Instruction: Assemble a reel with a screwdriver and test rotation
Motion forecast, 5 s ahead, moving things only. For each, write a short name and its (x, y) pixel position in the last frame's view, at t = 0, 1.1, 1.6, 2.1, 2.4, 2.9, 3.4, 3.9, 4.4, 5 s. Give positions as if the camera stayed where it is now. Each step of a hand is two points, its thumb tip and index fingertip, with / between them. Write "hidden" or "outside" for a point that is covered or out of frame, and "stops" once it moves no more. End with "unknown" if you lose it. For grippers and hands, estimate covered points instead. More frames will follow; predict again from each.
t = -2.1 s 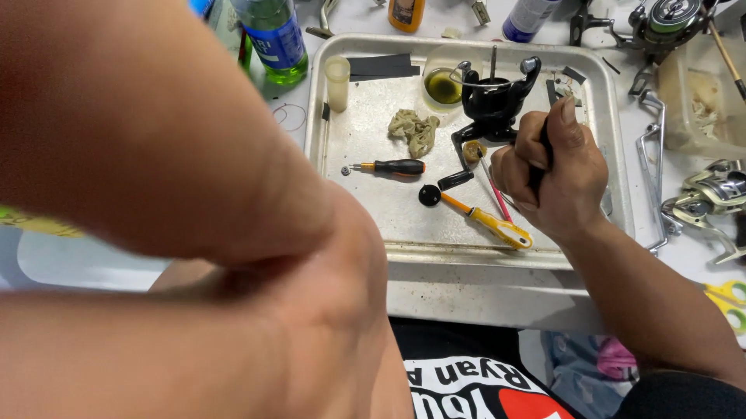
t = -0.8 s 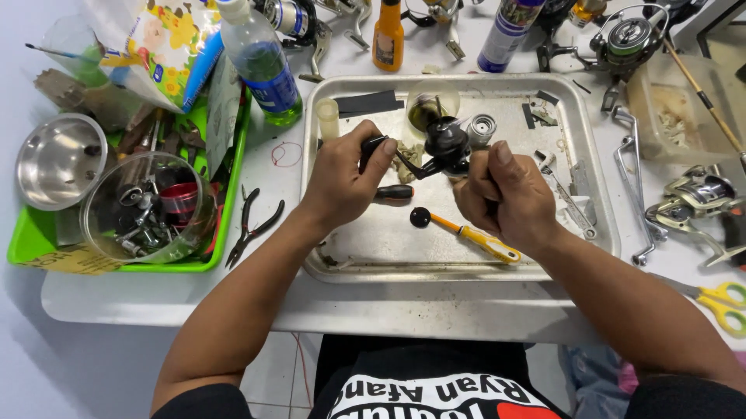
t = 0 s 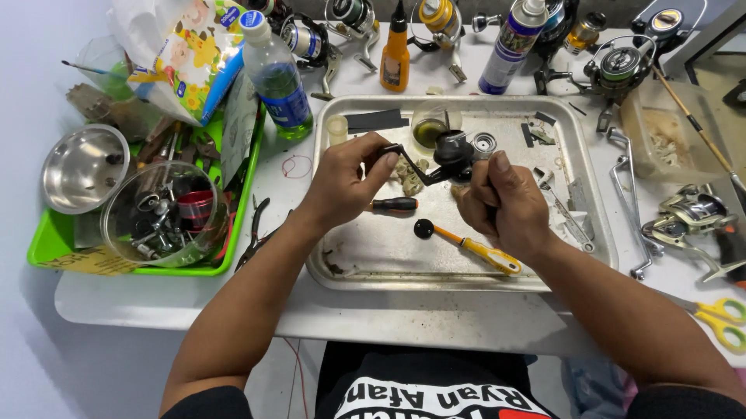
black spinning fishing reel: (453, 152) (443, 161) (397, 150) (273, 85) (283, 94) (294, 120) (296, 121) (358, 144) (391, 173) (390, 180)
small metal washer: (343, 211) (343, 211) (343, 211) (343, 211) (343, 211) (364, 197) (391, 178) (429, 152) (439, 155) (436, 162)
short black and orange screwdriver: (393, 205) hidden hidden (373, 205) (375, 194) (378, 196) (383, 198) (389, 202) (389, 202) hidden
left hand: (398, 155)/(394, 161) (427, 220)/(420, 224) (415, 177)/(412, 136) (254, 89)/(293, 88) (278, 98)/(286, 95) (300, 108)/(307, 113) (304, 109)/(308, 117) (376, 156)/(371, 150) (414, 186)/(405, 180) (412, 188)/(412, 187)
right hand: (508, 152)/(496, 203) (498, 158)/(491, 208) (468, 181)/(462, 220) (376, 217)/(378, 196) (387, 203)/(392, 184) (349, 211)/(359, 206) (353, 210)/(361, 206) (440, 157)/(443, 146) (446, 162)/(452, 151) (443, 167)/(449, 156)

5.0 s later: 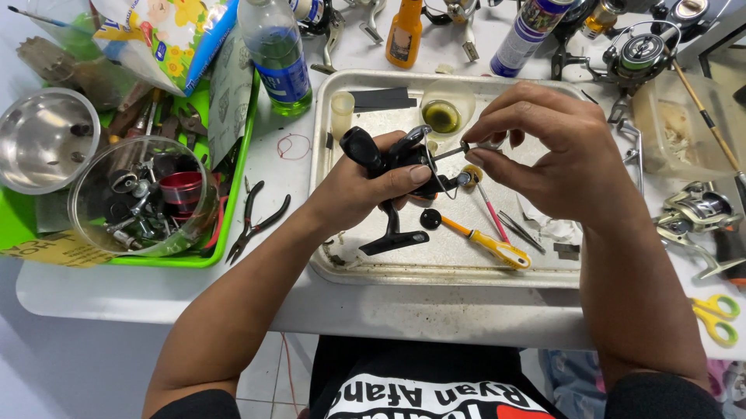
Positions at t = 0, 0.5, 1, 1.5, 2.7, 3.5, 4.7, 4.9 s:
small metal washer: (465, 147) (462, 154) (452, 164) (446, 164) (441, 167) (438, 166) (432, 181) (436, 180)
left hand: (427, 173)/(424, 171) (427, 180)/(420, 172) (428, 185)/(417, 181) (424, 184)/(411, 181) (416, 183)/(400, 182) (417, 185)/(394, 180) (424, 194)/(411, 186) (424, 195)/(416, 184)
right hand: (463, 151)/(471, 140) (459, 159)/(467, 153) (448, 172)/(457, 163) (442, 172)/(454, 168) (446, 165)/(448, 163) (443, 163)/(448, 160) (432, 186)/(441, 171) (442, 185)/(450, 175)

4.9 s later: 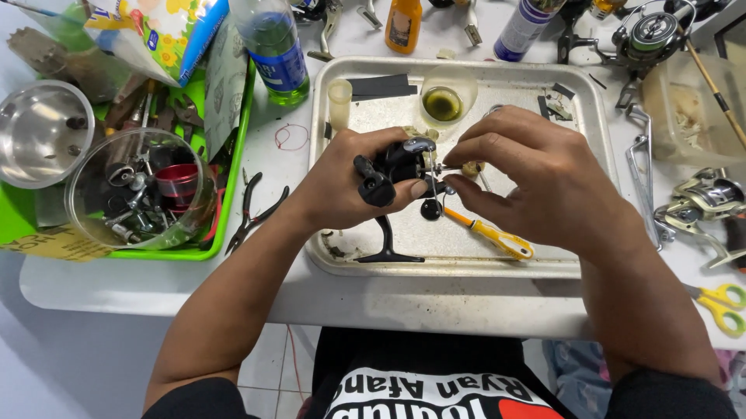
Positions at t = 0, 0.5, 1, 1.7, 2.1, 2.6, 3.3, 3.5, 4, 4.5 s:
black spinning fishing reel: (399, 164) (395, 161) (366, 127) (370, 127) (365, 127) (364, 131) (367, 133) (370, 136) (391, 142) (400, 159)
silver reel spool: hidden (495, 121) (495, 121) (495, 121) (495, 121) (495, 121) (495, 121) (495, 121) (495, 121) (519, 109)
small metal washer: (437, 169) (419, 144) (401, 119) (406, 124) (401, 124) (404, 125) (404, 130) hidden hidden hidden
crumpled white tissue: hidden hidden (555, 198) (596, 196) (597, 197) (589, 197) (574, 213) (557, 213) stops
left hand: (425, 185)/(417, 174) (417, 181)/(411, 169) (388, 136)/(377, 142) (392, 141)/(384, 142) (387, 140)/(380, 142) (392, 143)/(377, 145) (389, 146)/(391, 142) (385, 146)/(393, 136) (409, 161)/(413, 123) (431, 183)/(425, 136)
right hand: (443, 174)/(452, 163) (436, 165)/(439, 161) (538, 192)/(550, 161) (609, 196)/(609, 166) (619, 180)/(621, 170) (586, 189)/(596, 170) (583, 200)/(592, 198) (557, 196)/(589, 167) (493, 134)/(499, 87) (536, 123)/(514, 94)

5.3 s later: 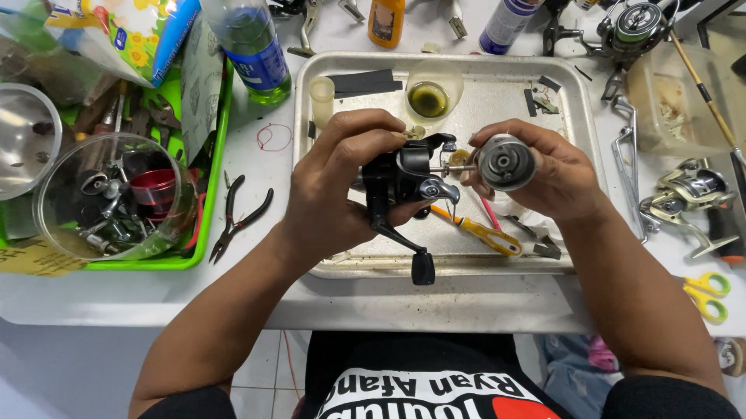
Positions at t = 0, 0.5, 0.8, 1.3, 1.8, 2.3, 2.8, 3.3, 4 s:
black spinning fishing reel: (399, 175) (378, 164) (382, 170) (390, 176) (401, 184) (408, 177) (417, 172) (403, 151) (401, 138)
silver reel spool: (506, 163) (522, 203) (517, 216) (510, 210) (496, 186) (478, 170) (468, 165) (466, 154) (449, 144)
small metal washer: (445, 169) (433, 167) (435, 176) (442, 181) (445, 184) hidden hidden hidden hidden
left hand: (429, 201)/(399, 139) (412, 196)/(379, 125) (415, 205)/(386, 133) (423, 208)/(394, 139) (430, 215)/(403, 148) (423, 201)/(411, 146) (434, 204)/(420, 148) (429, 188)/(407, 124) (414, 159)/(405, 115)
right hand: (530, 162)/(476, 141) (544, 190)/(471, 191) (530, 197)/(469, 202) (522, 187)/(466, 193) (519, 187)/(486, 160) (498, 186)/(482, 144) (488, 179)/(464, 149) (480, 192)/(498, 110) (491, 199)/(452, 160)

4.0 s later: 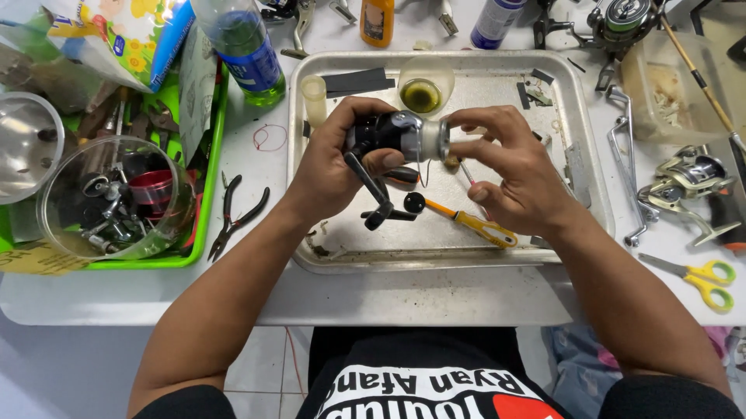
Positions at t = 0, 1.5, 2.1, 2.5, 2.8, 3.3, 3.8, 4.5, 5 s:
black spinning fishing reel: (387, 137) (378, 142) (394, 153) (393, 156) (394, 159) (391, 159) (391, 154) stops
silver reel spool: (429, 140) (417, 143) (430, 157) (428, 162) (428, 167) (425, 165) (429, 163) (428, 160) (434, 160)
round black drag knob: (414, 203) (452, 154) (453, 159) (450, 167) (448, 172) (446, 166) (447, 165) (444, 160) (453, 160)
left hand: (400, 157)/(391, 115) (394, 146)/(393, 123) (422, 166)/(405, 140) (424, 168)/(409, 145) (415, 170)/(400, 146) (412, 165)/(399, 148) (419, 174)/(404, 141) (409, 163)/(401, 139) (416, 166)/(401, 132)
right hand: (475, 194)/(440, 158) (452, 170)/(442, 143) (453, 169)/(449, 133) (450, 174)/(448, 142) (445, 179)/(440, 150) (449, 179)/(451, 145) (451, 158)/(449, 144) (442, 171)/(443, 153) (457, 160)/(460, 149)

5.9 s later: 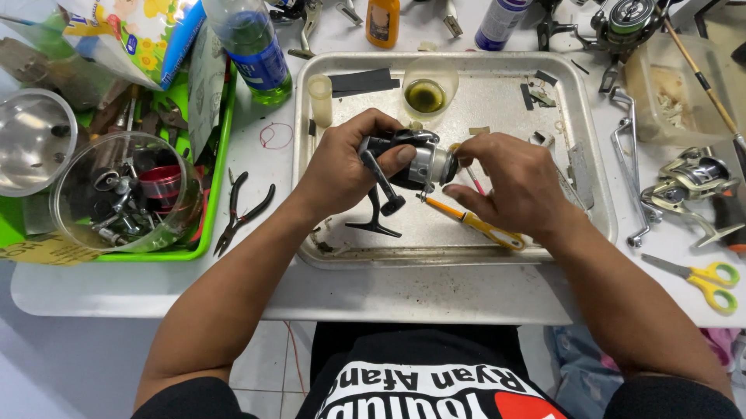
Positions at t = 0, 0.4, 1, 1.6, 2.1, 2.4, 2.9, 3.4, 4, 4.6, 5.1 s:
left hand: (412, 150)/(403, 137) (415, 150)/(406, 140) (413, 147)/(405, 145) (415, 149)/(405, 143) (415, 144)/(407, 140) (416, 144)/(407, 144) (417, 147)/(407, 143) (415, 141)/(407, 142) (412, 132)/(407, 141) (418, 140)/(410, 146) (419, 141)/(410, 146)
right hand: (444, 186)/(456, 154) (450, 164)/(452, 161) (440, 182)/(450, 161) (457, 161)/(448, 202) (458, 156)/(451, 204) (450, 174)/(454, 171) (459, 153)/(449, 200) (455, 157)/(450, 198) (443, 178)/(453, 154) (446, 173)/(448, 166) (453, 172)/(457, 187)

